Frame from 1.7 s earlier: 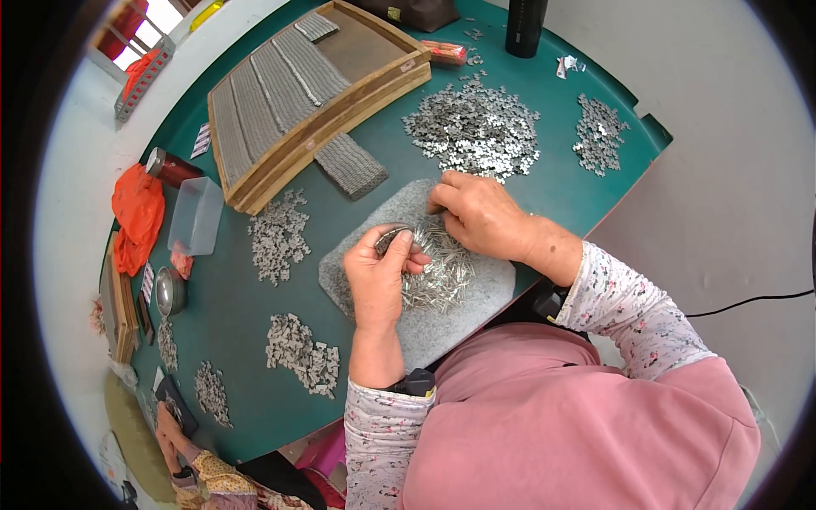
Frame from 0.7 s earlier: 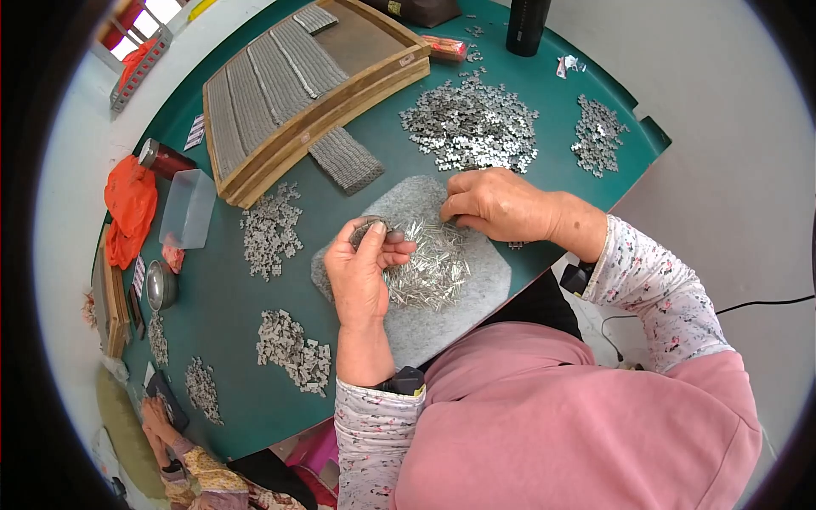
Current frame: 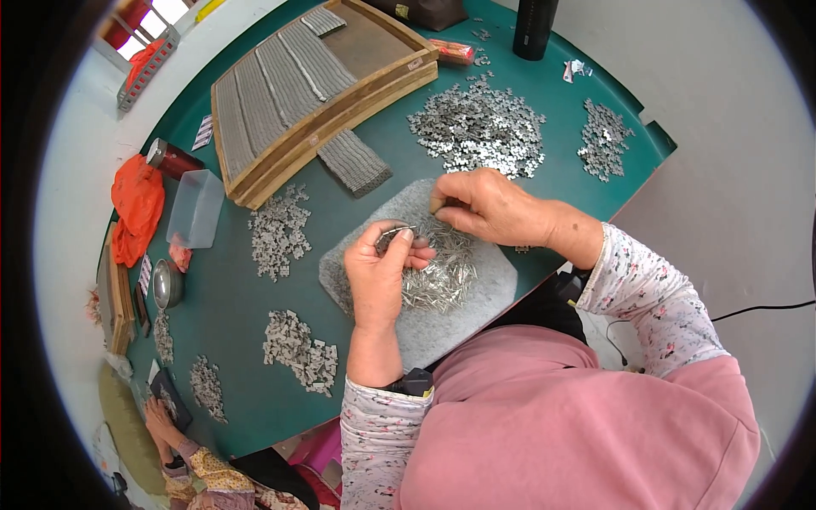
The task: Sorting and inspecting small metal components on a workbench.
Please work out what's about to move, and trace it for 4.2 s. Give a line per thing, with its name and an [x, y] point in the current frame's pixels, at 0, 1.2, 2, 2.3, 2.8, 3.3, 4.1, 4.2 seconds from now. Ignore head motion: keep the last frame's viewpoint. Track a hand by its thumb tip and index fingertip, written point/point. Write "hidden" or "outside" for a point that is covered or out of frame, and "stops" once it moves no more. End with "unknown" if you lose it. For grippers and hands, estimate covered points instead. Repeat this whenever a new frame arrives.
metal link watch band: [393, 235] [388, 235] [364, 233] [352, 230] [350, 230] [364, 230] [393, 234] [393, 234]
left hand: [406, 230]/[411, 226] [399, 229]/[404, 226] [375, 224]/[381, 221] [361, 221]/[366, 223] [356, 222]/[363, 223] [373, 223]/[379, 222] [406, 228]/[413, 225] [406, 229]/[413, 226]
right hand: [449, 222]/[447, 214] [412, 224]/[409, 216] [396, 226]/[389, 212] [432, 200]/[426, 192] [415, 224]/[410, 218] [427, 218]/[418, 209] [419, 215]/[409, 203] [419, 215]/[409, 203]

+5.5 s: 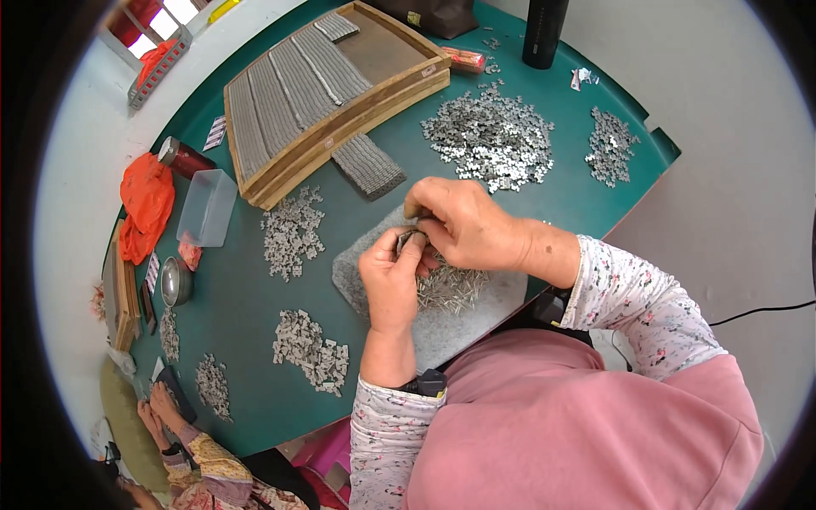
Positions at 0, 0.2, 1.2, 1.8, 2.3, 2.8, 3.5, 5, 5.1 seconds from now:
metal link watch band: [405, 238] [400, 234] [396, 236] [402, 235] [403, 240] [404, 218] [399, 227] [405, 223] [407, 222]
left hand: [420, 234]/[427, 234] [415, 230]/[425, 230] [404, 229]/[410, 231] [406, 229]/[411, 233] [414, 230]/[419, 237] [379, 206]/[403, 218] [376, 221]/[399, 229] [383, 217]/[404, 226] [386, 216]/[408, 224]
right hand: [430, 224]/[420, 214] [428, 225]/[419, 204] [425, 242]/[413, 218] [428, 241]/[421, 218] [435, 244]/[432, 223] [594, 325]/[518, 265] [500, 380]/[434, 339] [472, 403]/[417, 378] [480, 412]/[425, 387]

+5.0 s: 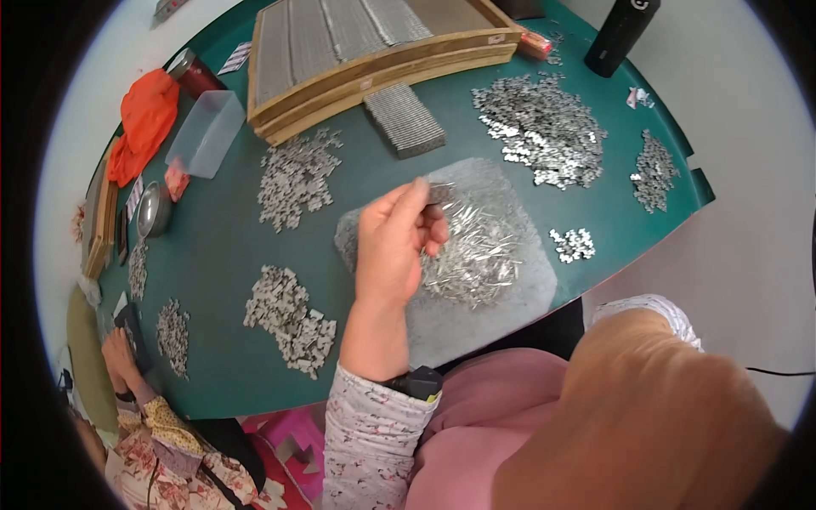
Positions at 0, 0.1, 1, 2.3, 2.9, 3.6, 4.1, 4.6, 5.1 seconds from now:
metal link watch band: [435, 194] [438, 192] [418, 193] [411, 206] [420, 207] [418, 211] [436, 214] [442, 215] [414, 206]
left hand: [411, 181]/[433, 196] [415, 180]/[437, 196] [420, 187]/[430, 197] [430, 203]/[431, 203] [439, 206]/[443, 205] [444, 210]/[445, 205] [458, 214]/[461, 211] [460, 215]/[465, 212] [428, 203]/[434, 203]
right hand: [540, 447]/[470, 411] [545, 457]/[477, 423] [545, 445]/[470, 403] [566, 250]/[565, 223] [559, 239]/[557, 231] [505, 214]/[499, 203] [484, 215]/[471, 186] [485, 214]/[481, 181] [583, 230]/[581, 220]

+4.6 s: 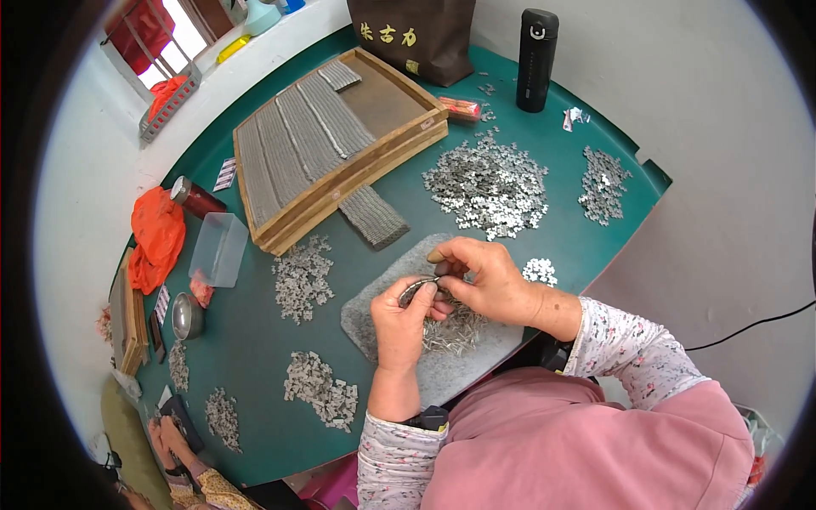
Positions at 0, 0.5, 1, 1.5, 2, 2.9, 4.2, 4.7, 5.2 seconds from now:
metal link watch band: [416, 288] [393, 287] [391, 290] [393, 288] [398, 289] [401, 287] [402, 285] [393, 286] [364, 288]
left hand: [431, 285]/[435, 281] [403, 281]/[408, 280] [406, 282]/[411, 278] [410, 282]/[413, 280] [417, 283]/[418, 279] [420, 283]/[423, 278] [418, 281]/[422, 277] [408, 282]/[412, 279] [383, 280]/[385, 276]
right hand: [448, 279]/[437, 256] [540, 265]/[536, 257] [555, 269]/[549, 256] [536, 272]/[536, 261] [534, 268]/[529, 257] [471, 265]/[464, 258] [437, 279]/[430, 266] [431, 279]/[426, 270] [430, 263]/[425, 257]

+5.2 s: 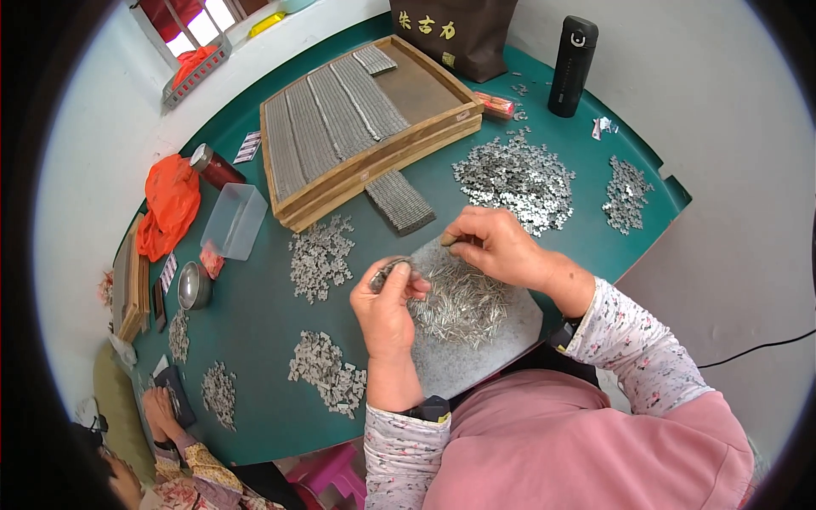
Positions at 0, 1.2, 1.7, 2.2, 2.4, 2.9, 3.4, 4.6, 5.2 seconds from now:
metal link watch band: [388, 270] [410, 271] [420, 273] [428, 268] [429, 268] [438, 268] [431, 274] hidden [430, 277]
left hand: [408, 265]/[411, 261] [428, 267]/[430, 261] [434, 269]/[440, 267] [428, 270]/[445, 265] [431, 269]/[448, 264] [429, 267]/[448, 261] [446, 271]/[449, 268] unknown
right hand: [457, 253]/[453, 245] [473, 255]/[462, 250] [449, 271]/[442, 257] [456, 262]/[447, 253] [457, 261]/[450, 252] [459, 265]/[450, 252] [462, 269]/[454, 258] [566, 251]/[562, 244] [555, 257]/[551, 250]

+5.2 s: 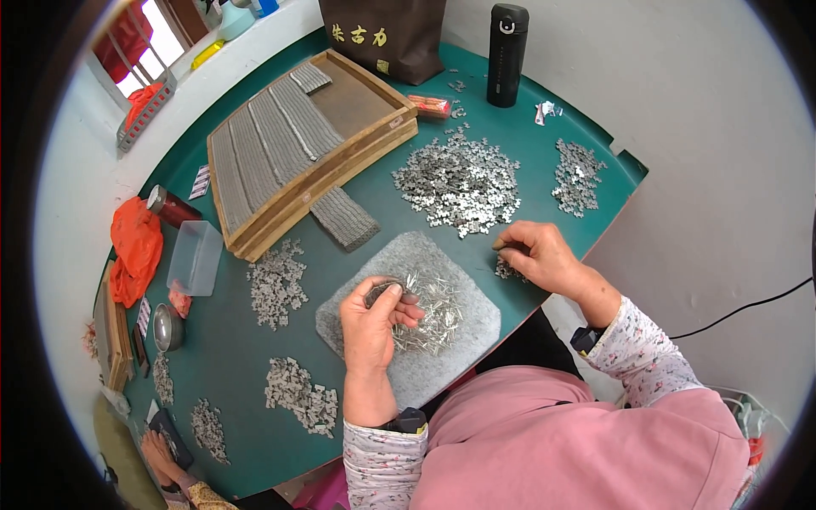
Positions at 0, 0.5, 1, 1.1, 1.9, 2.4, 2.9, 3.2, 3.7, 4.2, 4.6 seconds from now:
metal link watch band: [381, 289] [380, 290] [385, 291] [387, 290] [355, 287] [359, 284] [378, 288] [382, 287] [389, 296] [374, 287] [374, 288]
left hand: [395, 286]/[399, 281] [395, 287]/[400, 281] [404, 286]/[407, 283] [403, 286]/[408, 284] [373, 282]/[377, 278] [372, 278]/[377, 275] [393, 282]/[398, 278] [398, 285]/[404, 280] [400, 285]/[404, 283] [391, 282]/[395, 277] [387, 279]/[393, 279]
right hand: [508, 252]/[502, 245] [498, 251]/[492, 245] [460, 277]/[453, 263] [436, 288]/[428, 273] [428, 248]/[421, 242] [424, 273]/[420, 266] [412, 269]/[402, 263] [407, 275]/[399, 266] [409, 288]/[401, 278] [403, 288]/[394, 269] [402, 291]/[388, 267]

